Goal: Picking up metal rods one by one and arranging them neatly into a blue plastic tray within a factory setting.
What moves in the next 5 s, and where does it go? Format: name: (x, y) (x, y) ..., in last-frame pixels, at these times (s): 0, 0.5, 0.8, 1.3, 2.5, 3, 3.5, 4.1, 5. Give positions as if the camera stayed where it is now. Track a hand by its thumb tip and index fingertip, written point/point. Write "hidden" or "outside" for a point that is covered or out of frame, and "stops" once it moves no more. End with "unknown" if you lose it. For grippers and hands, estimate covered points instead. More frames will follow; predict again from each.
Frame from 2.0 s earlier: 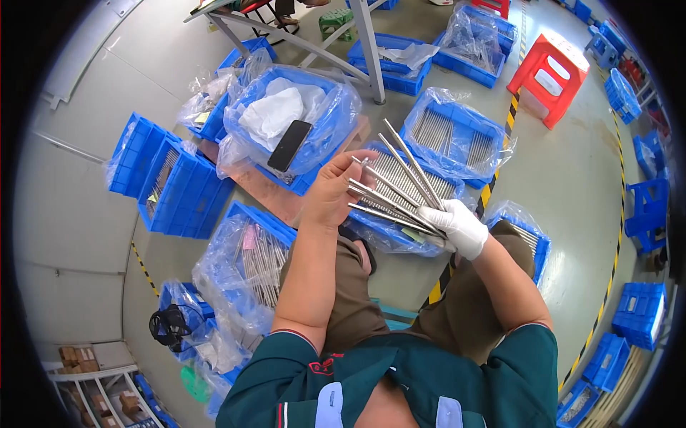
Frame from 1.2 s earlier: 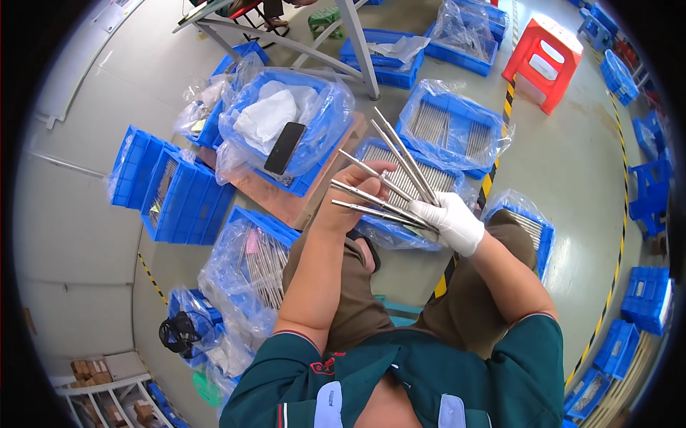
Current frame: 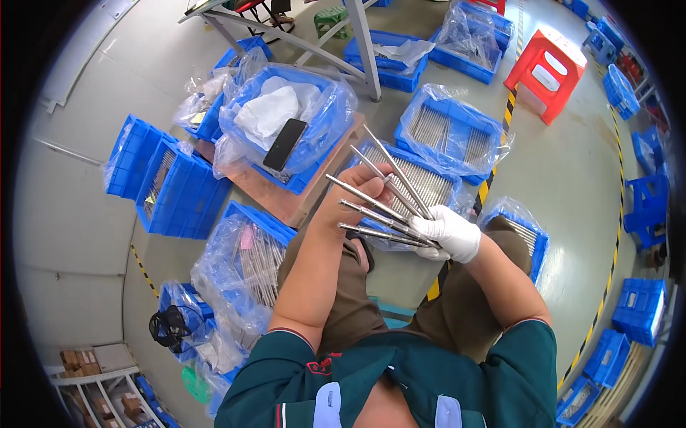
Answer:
bunch of steel rods: (388, 205) (394, 190) (391, 186) (397, 184) (446, 148) (445, 151) (434, 180) (385, 230) (469, 134)
small round metal ring gauge: (387, 180) hidden hidden hidden hidden hidden hidden hidden (352, 146)
left hand: (378, 181)/(394, 167) (310, 143)/(322, 139) (347, 147)/(360, 150) (379, 161)/(387, 164) (373, 163)/(388, 169) (418, 171)/(435, 172) (397, 156)/(390, 163) (391, 169)/(379, 171) (347, 139)/(361, 148)
right hand: (412, 217)/(413, 244) (416, 212)/(432, 214) (417, 205)/(433, 207) (418, 202)/(433, 204) (434, 176)/(429, 183) (417, 164)/(422, 151) (487, 144)/(474, 154) (396, 251)/(384, 260) (466, 157)/(459, 173)

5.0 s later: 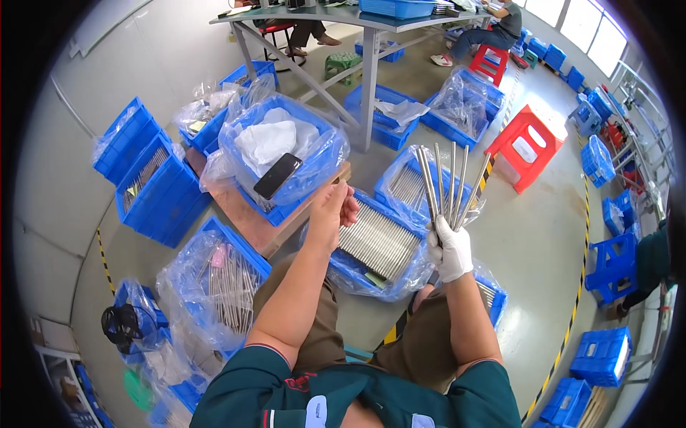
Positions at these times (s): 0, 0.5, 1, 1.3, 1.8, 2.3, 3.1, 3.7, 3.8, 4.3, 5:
bunch of steel rods: (446, 195) (414, 211) (405, 209) (415, 202) (394, 215) (386, 216) (377, 230) (373, 234) (374, 233) (374, 236) (366, 250)
small round metal ring gauge: (344, 189) (349, 193) (354, 198) (358, 200) (344, 191) (374, 215) (342, 195) stops
left hand: (341, 182)/(351, 193) (343, 186)/(360, 189) (378, 215)/(385, 211) (356, 200)/(363, 196) (339, 185)/(351, 185) (371, 215)/(377, 208) (339, 194)/(352, 193) (328, 185)/(347, 190) (328, 184)/(347, 191) (335, 195)/(348, 190) (335, 192)/(350, 190)
right hand: (440, 215)/(432, 228) (414, 234)/(414, 235) (409, 231)/(411, 229) (421, 224)/(424, 224) (403, 237)/(402, 235) (397, 236)/(395, 235) (394, 249)/(387, 251) (394, 250)/(386, 264) (394, 243)/(389, 262) (395, 251)/(388, 266) (387, 262)/(391, 283)

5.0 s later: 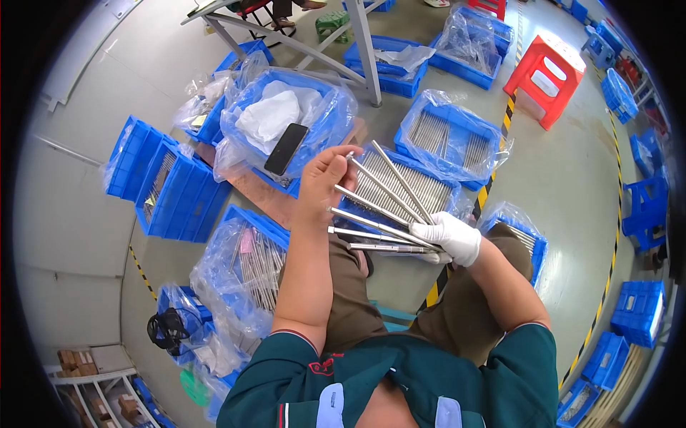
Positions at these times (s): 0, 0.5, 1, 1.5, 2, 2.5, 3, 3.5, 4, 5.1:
bunch of steel rods: (388, 214) (385, 217) (387, 217) (382, 235) (380, 226) (407, 219) (428, 219) (438, 211) (437, 207) hidden
small round metal ring gauge: (349, 156) (346, 163) (349, 161) (353, 159) (395, 186) (336, 141) (329, 150) (331, 152) (324, 156) (347, 148)
left hand: (340, 157)/(358, 150) (334, 163)/(355, 153) (345, 162)/(360, 155) (343, 155)/(365, 156) (392, 184)/(402, 182) (323, 134)/(346, 136) (313, 141)/(342, 144) (310, 145)/(344, 147) (304, 150)/(338, 151) (329, 141)/(358, 150)
right hand: (412, 225)/(420, 247) (411, 227)/(419, 250) (414, 228)/(414, 253) (406, 244)/(405, 262) (408, 233)/(411, 255) (409, 239)/(405, 244) (421, 229)/(416, 227) (432, 221)/(429, 221) (436, 214)/(440, 215) (433, 169)/(432, 167)

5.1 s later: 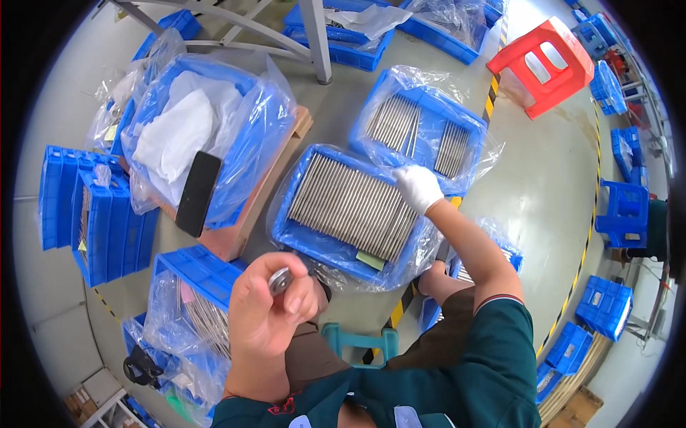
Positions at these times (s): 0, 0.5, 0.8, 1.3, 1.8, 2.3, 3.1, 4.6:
bunch of steel rods: (448, 150) (448, 150) (452, 144) (450, 142) (436, 137) (515, 181) (476, 226) (405, 232)
small round metal ring gauge: (280, 281) (279, 245) (282, 228) (287, 216) (289, 258) (314, 262) (306, 276) (320, 303)
left hand: (246, 277)/(301, 271) (246, 237)/(296, 241) (253, 214)/(294, 227) (258, 199)/(298, 215) (264, 249)/(306, 253) (291, 257)/(326, 254) (279, 278)/(321, 263) (300, 316)/(326, 278)
right hand: (404, 182)/(403, 179) (444, 167)/(449, 168) (442, 162)/(448, 164) (446, 163)/(442, 167) (434, 147)/(436, 163) (504, 259)/(480, 253) (455, 298)/(449, 299) (411, 301)/(416, 291)

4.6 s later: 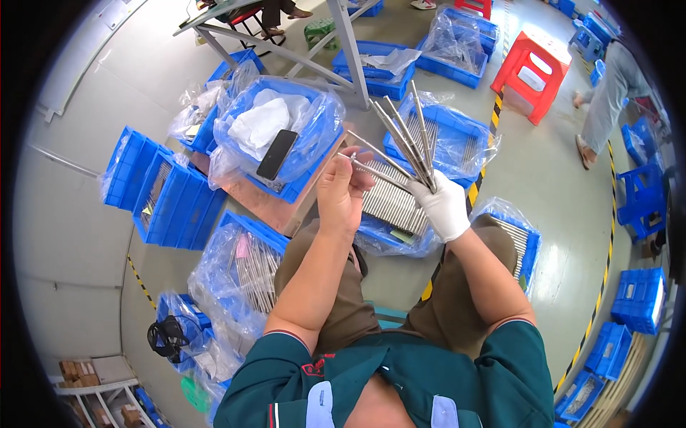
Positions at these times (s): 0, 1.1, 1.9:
bunch of steel rods: (405, 148) (402, 164) (392, 164)
small round metal ring gauge: (353, 158) (349, 149) (380, 174)
left hand: (341, 158)/(357, 148) (342, 151)/(353, 144) (378, 181)/(384, 166)

